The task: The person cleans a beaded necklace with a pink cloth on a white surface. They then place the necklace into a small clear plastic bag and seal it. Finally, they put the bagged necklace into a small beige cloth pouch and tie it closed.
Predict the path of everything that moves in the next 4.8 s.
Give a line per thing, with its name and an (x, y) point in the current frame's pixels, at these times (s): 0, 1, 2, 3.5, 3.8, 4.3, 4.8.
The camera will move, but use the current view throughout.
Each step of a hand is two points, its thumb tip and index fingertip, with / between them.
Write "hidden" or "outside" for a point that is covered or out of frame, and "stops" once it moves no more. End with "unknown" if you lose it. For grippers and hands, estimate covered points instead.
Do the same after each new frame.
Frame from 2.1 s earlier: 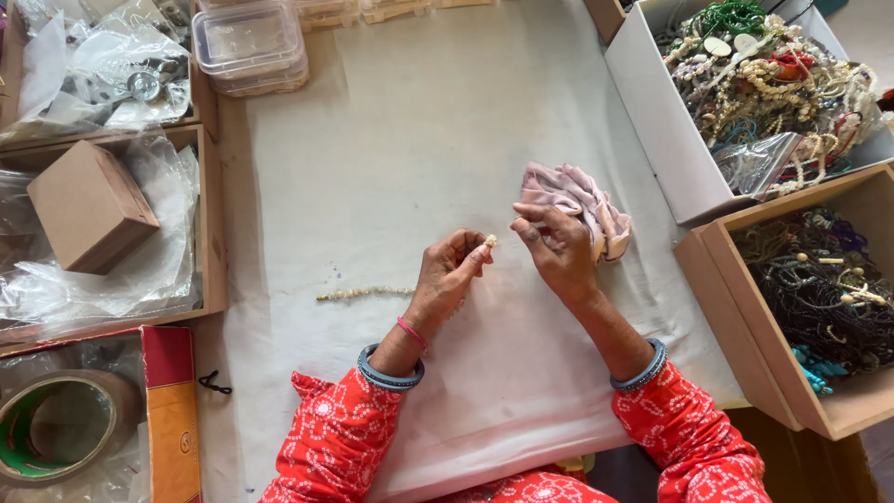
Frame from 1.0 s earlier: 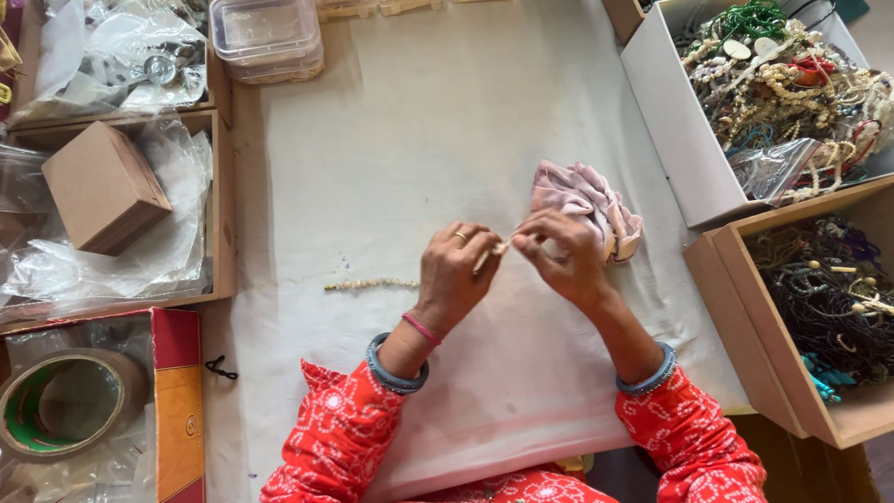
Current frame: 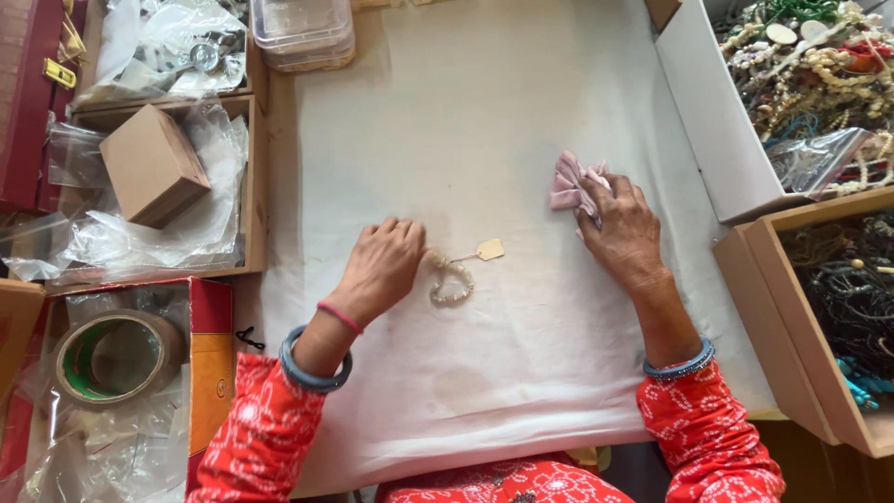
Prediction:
beige beaded necklace with tag: (444, 271) hidden hidden (496, 244) (491, 245) (482, 246) (502, 242)
pink cloth: (578, 189) (494, 249) (497, 243) (554, 234) (486, 247) (510, 220) (599, 204)
left hand: (425, 249)/(416, 246) (471, 275)/(473, 250) (467, 267)/(474, 248) (468, 253)/(471, 240) (468, 251)/(468, 246) (465, 251)/(464, 246) (463, 252)/(456, 238)
right hand: (579, 213)/(584, 178) (512, 265)/(489, 240) (516, 245)/(502, 217) (578, 242)/(552, 223) (497, 272)/(478, 251) (522, 240)/(511, 206) (614, 214)/(595, 183)

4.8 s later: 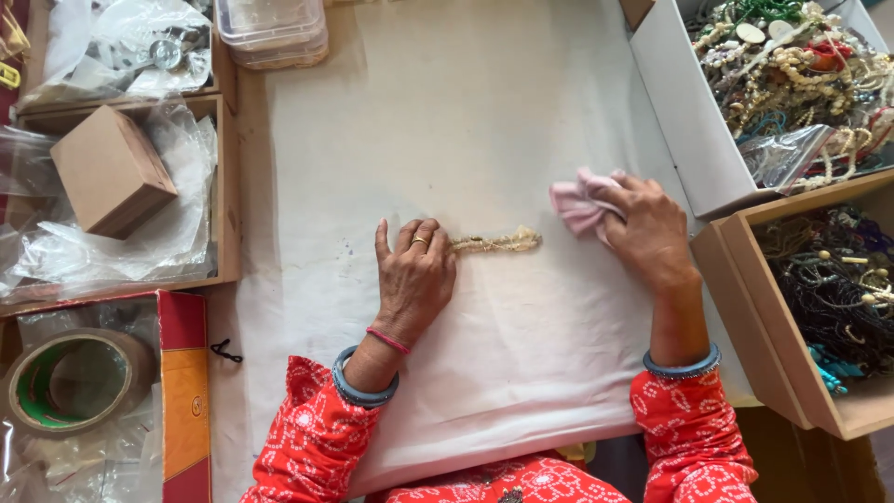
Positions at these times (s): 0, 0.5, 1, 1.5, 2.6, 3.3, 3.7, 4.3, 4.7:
beige beaded necklace with tag: (492, 243) (460, 245) (560, 188) (491, 236) (492, 241) (494, 238) (490, 240) (483, 243) (536, 217)
pink cloth: (587, 204) (573, 194) (574, 194) (551, 187) (557, 194) (563, 204) (490, 242) (566, 206) (456, 230)
left hand: (452, 254)/(444, 240) (524, 249)/(538, 229) (552, 179)/(558, 172) (452, 271)/(450, 264) (454, 274)/(451, 266) (451, 273)/(448, 262) (450, 273)/(447, 263) (439, 260)/(434, 256) (424, 256)/(415, 232)
right hand: (601, 214)/(582, 183) (588, 207)/(577, 179) (588, 208)/(576, 178) (551, 205)/(559, 169) (561, 214)/(559, 181) (575, 211)/(560, 184) (511, 249)/(481, 230) (579, 249)/(569, 183) (493, 256)/(469, 226)

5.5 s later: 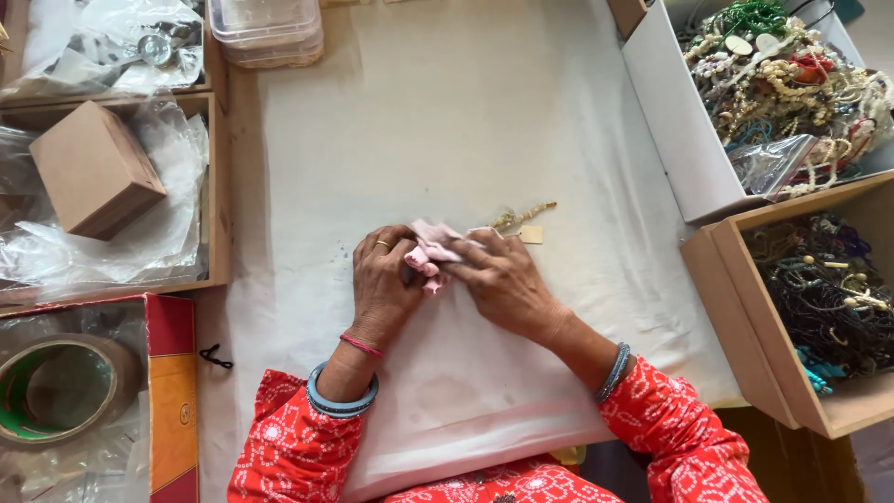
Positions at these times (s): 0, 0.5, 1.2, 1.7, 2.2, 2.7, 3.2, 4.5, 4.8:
beige beaded necklace with tag: (506, 221) (456, 245) (449, 251) (476, 232) (503, 208) (498, 220) (530, 225) (497, 238) (487, 239)
pink cloth: (436, 250) (510, 200) (490, 205) (551, 186) (452, 237) (585, 172) (585, 176) (528, 183) (517, 210)
left hand: (429, 269)/(417, 248) (424, 262)/(419, 254) (424, 264)/(421, 255) (421, 263)/(420, 255) (424, 263)/(418, 252) (482, 244)/(473, 225) (508, 223)/(513, 202) (482, 269)/(488, 248) (467, 267)/(478, 254)
right hand: (468, 272)/(434, 252) (541, 220)/(519, 194) (522, 223)/(500, 188) (567, 205)/(554, 177) (472, 256)/(456, 233) (594, 193)/(596, 174) (590, 198)/(593, 177) (548, 210)/(545, 183) (544, 225)/(521, 200)

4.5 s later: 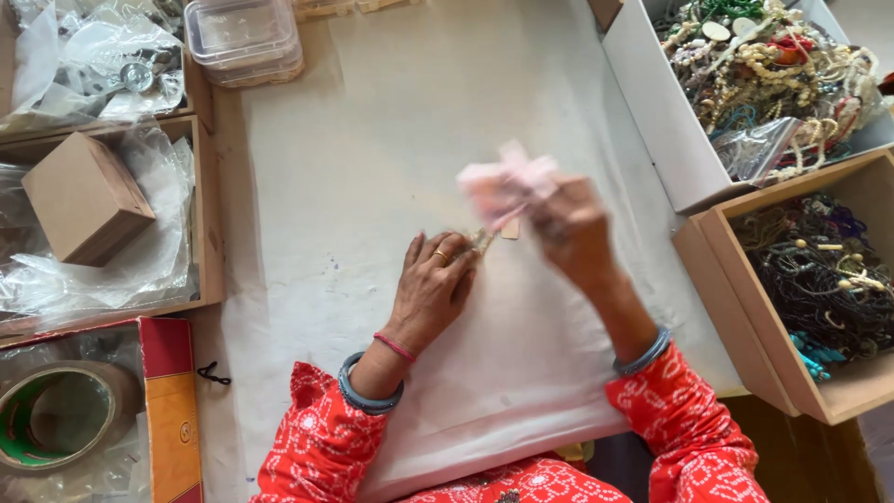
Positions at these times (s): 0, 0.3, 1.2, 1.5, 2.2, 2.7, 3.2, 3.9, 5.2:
beige beaded necklace with tag: (482, 242) (473, 243) (480, 242) (489, 240) (436, 244) (432, 245) (467, 231) (463, 258) (497, 198)
pink cloth: (507, 186) (500, 213) (520, 202) (564, 195) (564, 184) (565, 185) (559, 179) (491, 202) (557, 176)
left hand: (469, 273)/(473, 252) (455, 272)/(465, 258) (458, 267)/(460, 259) (452, 264)/(453, 257) (522, 252)/(517, 229) (520, 206)/(517, 188) (437, 255)/(438, 227) (455, 278)/(458, 249) (486, 192)/(477, 188)
right hand: (529, 211)/(524, 184) (529, 226)/(503, 203) (550, 215)/(520, 190) (589, 202)/(574, 185) (587, 197)/(574, 177) (588, 199)/(576, 178) (586, 194)/(570, 174) (528, 217)/(505, 185) (563, 202)/(568, 176)

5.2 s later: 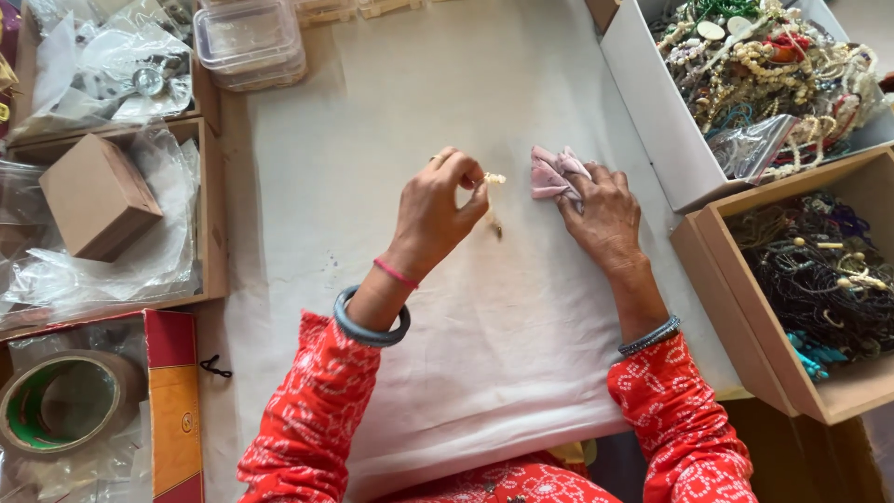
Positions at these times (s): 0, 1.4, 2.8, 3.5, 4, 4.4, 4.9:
beige beaded necklace with tag: (493, 193) (461, 230) (497, 235) (480, 192) (479, 211) (467, 266) (474, 257)
pink cloth: (556, 173) (495, 209) (561, 174) (563, 171) (433, 268) (485, 214) (580, 178)
left hand: (482, 187)/(474, 183) (448, 284)/(450, 278) (491, 218)/(479, 211) (475, 224)/(487, 210) (447, 311)/(455, 307) (446, 309)/(452, 307) (435, 297)/(439, 294)
right hand: (562, 199)/(568, 172) (511, 223)/(494, 190) (583, 198)/(575, 172) (581, 194)/(575, 171) (462, 277)/(443, 269) (532, 220)/(507, 193) (610, 196)/(593, 167)

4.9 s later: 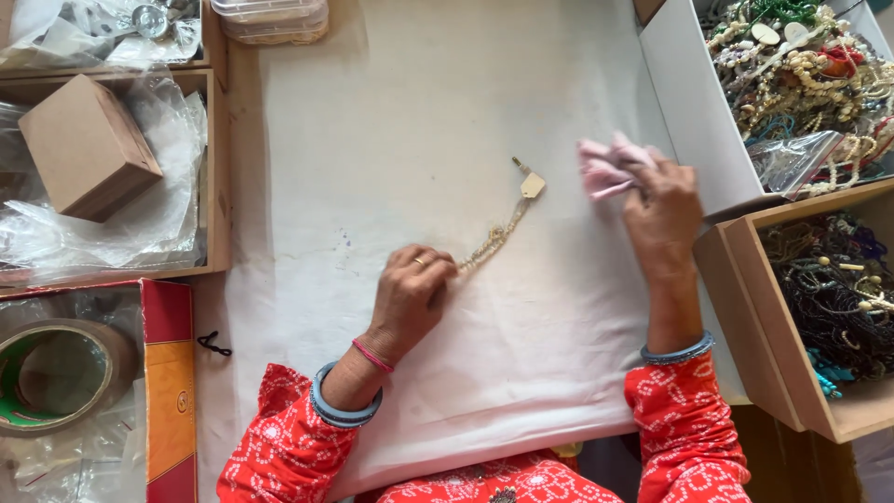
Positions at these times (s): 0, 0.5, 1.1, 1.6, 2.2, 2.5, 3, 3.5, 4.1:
beige beaded necklace with tag: (494, 240) (465, 234) (437, 234) (413, 209) (419, 193) (409, 193) stops
pink cloth: (612, 166) (669, 180) stops
left hand: (451, 279)/(455, 277) (400, 246)/(401, 239) (388, 239)/(380, 220) (406, 246)/(401, 220) (451, 234)/(449, 224) stops
right hand: (635, 187)/(621, 156) (537, 208)/(531, 186) (528, 185)/(533, 163) (459, 236)/(445, 221) (466, 218)/(467, 214) (465, 220)/(464, 205) (457, 236)/(458, 223) (459, 234)/(462, 226) (475, 224)/(471, 203)

